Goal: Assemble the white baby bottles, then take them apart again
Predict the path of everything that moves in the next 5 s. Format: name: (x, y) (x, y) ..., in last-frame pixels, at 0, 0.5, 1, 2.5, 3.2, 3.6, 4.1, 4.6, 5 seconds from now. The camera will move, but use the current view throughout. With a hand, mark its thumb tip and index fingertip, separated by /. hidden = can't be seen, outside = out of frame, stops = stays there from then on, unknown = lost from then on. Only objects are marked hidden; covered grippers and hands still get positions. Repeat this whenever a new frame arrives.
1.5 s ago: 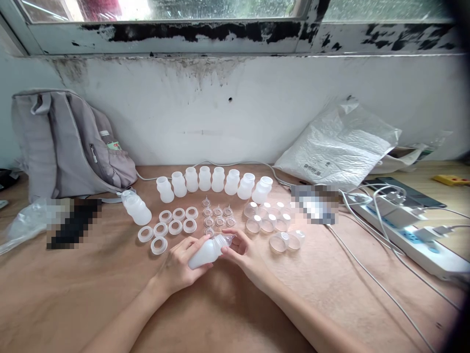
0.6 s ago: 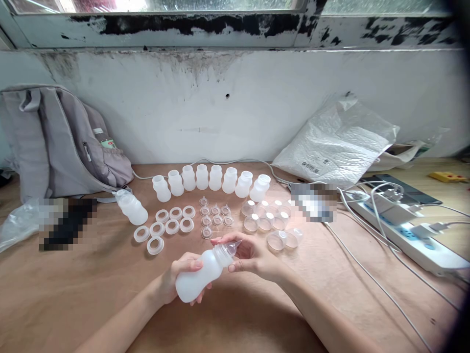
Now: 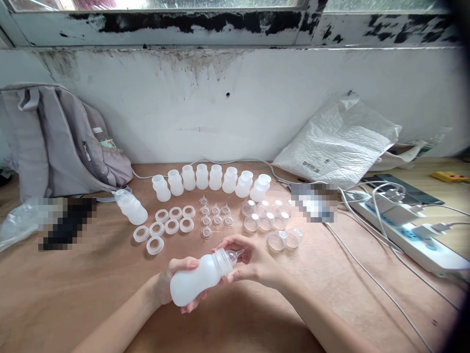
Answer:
white baby bottle: (195, 279) (195, 278) (195, 275) (196, 278) (196, 284) (201, 282) (208, 269) (206, 290) (213, 288)
left hand: (197, 261)/(214, 284) (198, 258)/(216, 279) (199, 253)/(216, 279) (201, 263)/(211, 281) (204, 272)/(213, 290) (211, 286)/(217, 279) (215, 278)/(216, 261) (208, 267)/(225, 290) (226, 292)/(228, 280)
right hand: (229, 286)/(222, 251) (231, 278)/(222, 249) (229, 270)/(218, 247) (228, 275)/(218, 252) (224, 258)/(224, 266) (220, 264)/(221, 265) (217, 251)/(227, 255) (221, 256)/(222, 256) (217, 253)/(225, 258)

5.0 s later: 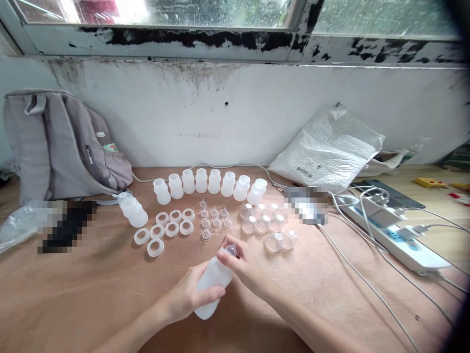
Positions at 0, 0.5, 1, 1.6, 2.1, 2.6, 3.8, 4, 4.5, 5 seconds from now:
white baby bottle: (212, 286) (207, 261) (203, 257) (202, 261) (200, 256) (206, 252) (155, 199) (147, 199) stops
white screw collar with clear nipple: (229, 254) (225, 252) (221, 250) (220, 252) (216, 246) (221, 239) (151, 184) (143, 186) stops
clear dome cap: (272, 242) (270, 244) (235, 243) (226, 251) (220, 243) (227, 234) (149, 179) (141, 181) (139, 183) (138, 184)
left hand: (225, 289)/(227, 279) (214, 275)/(210, 254) (207, 268)/(206, 250) (205, 273)/(205, 251) (204, 262)/(203, 243) (206, 259)/(208, 239) (153, 175)/(151, 175) (147, 178)/(143, 179) (143, 179)/(137, 174) (189, 236)/(187, 232)
right hand: (216, 252)/(224, 257) (273, 240)/(274, 235) (246, 235)/(244, 236) (229, 243)/(233, 248) (226, 237)/(223, 236) (234, 234)/(226, 225) (240, 231)/(232, 232) (239, 232)/(232, 234) (237, 231)/(232, 235) (224, 240)/(222, 239)

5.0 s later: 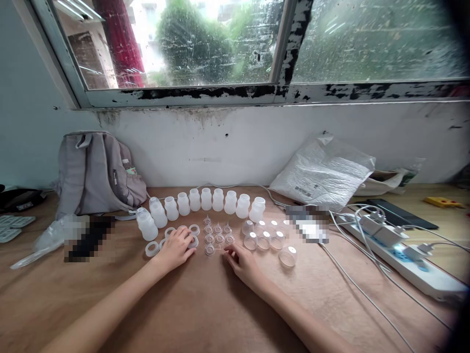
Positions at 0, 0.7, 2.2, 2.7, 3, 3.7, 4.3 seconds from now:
white screw collar ring: (192, 241) (211, 255) (219, 259) (232, 255) (227, 253) (219, 249) (220, 246)
clear silicone nipple: (209, 249) (219, 253) (219, 258) (232, 253) (227, 252) (219, 248) (220, 246)
left hand: (196, 249)/(193, 245) (214, 261)/(213, 247) (217, 254)/(218, 254) (230, 249)/(231, 252) (228, 250)/(228, 252) (219, 246)/(221, 245) (217, 249)/(220, 240)
right hand: (228, 254)/(225, 253) (221, 265)/(215, 259) (224, 254)/(222, 254) (235, 248)/(235, 249) (232, 249)/(229, 248) (224, 247)/(224, 248) (223, 247)/(222, 243)

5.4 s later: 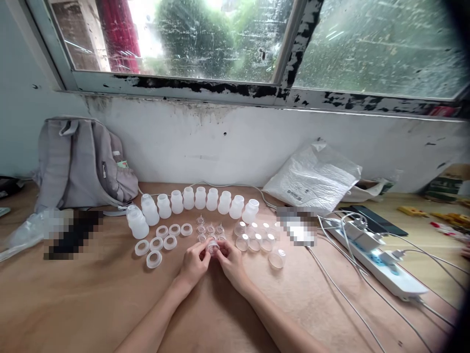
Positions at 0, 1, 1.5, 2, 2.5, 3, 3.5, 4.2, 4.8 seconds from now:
white baby bottle: (164, 206) (164, 206) (164, 206) (164, 206) (164, 206) (164, 206) (164, 206) (164, 207) (200, 252)
left hand: (208, 249)/(214, 238) (207, 250)/(213, 240) (208, 250)/(214, 241) (209, 252)/(214, 243) (210, 251)/(214, 250) (210, 247)/(210, 243) (207, 243)/(211, 243) (166, 206)/(166, 205) (199, 248)/(201, 239)
right hand: (214, 247)/(212, 243) (213, 248)/(212, 249) (214, 247)/(213, 248) (213, 249)/(214, 251) (212, 250)/(214, 255) (215, 248)/(214, 249) (217, 246)/(218, 250) (221, 242)/(221, 247) (222, 242)/(221, 247)

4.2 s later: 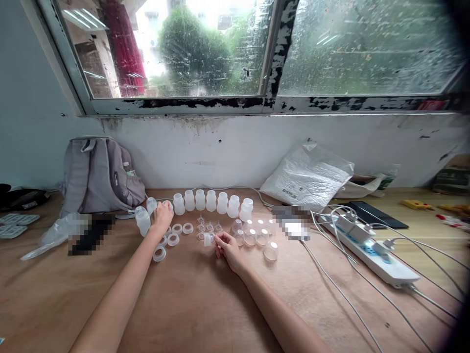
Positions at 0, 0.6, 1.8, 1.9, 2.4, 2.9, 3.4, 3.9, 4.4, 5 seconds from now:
white screw collar ring: (208, 239) (208, 239) (219, 236) (219, 236) (219, 240) (219, 241) (221, 240) (229, 240) (223, 238) (227, 245)
clear silicone nipple: (213, 238) (213, 238) (224, 234) (224, 234) (223, 238) (224, 239) (226, 237) (232, 236) (226, 234) (232, 242)
white baby bottle: (167, 209) (198, 245) (204, 245) (203, 246) (202, 248) (203, 248) (207, 248) (217, 257) stops
left hand: (169, 207)/(169, 207) (197, 241)/(198, 234) (201, 242)/(204, 240) (200, 240)/(205, 240) (201, 240)/(206, 244) (202, 240)/(208, 242) (213, 252)/(209, 239) (224, 265)/(223, 253) (217, 261)/(216, 241) (216, 265)/(215, 248)
right hand: (216, 236)/(218, 241) (217, 236)/(217, 241) (228, 229)/(228, 233) (228, 229)/(228, 233) (225, 230)/(232, 242) (224, 230)/(232, 242) (220, 233)/(220, 237) (221, 235)/(222, 237) (221, 232)/(221, 232) (259, 242)/(262, 241)

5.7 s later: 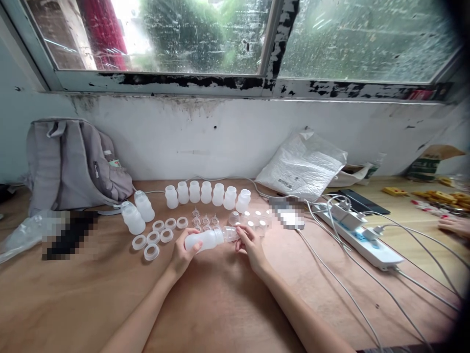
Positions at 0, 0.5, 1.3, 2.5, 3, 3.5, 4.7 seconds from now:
white screw collar ring: (219, 236) (223, 242) (227, 262) (213, 231) (199, 216) (155, 189) (154, 192)
clear silicone nipple: (225, 235) (229, 241) (233, 262) (213, 226) (198, 211) (154, 186) (153, 188)
white baby bottle: (201, 241) (204, 245) (208, 265) (212, 242) (201, 230) (158, 200) (157, 201)
clear dome cap: (231, 234) (231, 241) (234, 263) (213, 226) (198, 211) (154, 185) (153, 188)
left hand: (201, 241)/(199, 235) (205, 247)/(203, 239) (199, 254)/(202, 258) (218, 258)/(209, 238) (201, 217)/(199, 208) (162, 187)/(154, 185) (185, 241)/(185, 238)
right hand: (238, 229)/(235, 230) (234, 231)/(236, 242) (234, 249)/(235, 260) (232, 237)/(225, 233) (231, 239)/(227, 240) (226, 247)/(221, 249) (222, 240)/(219, 231)

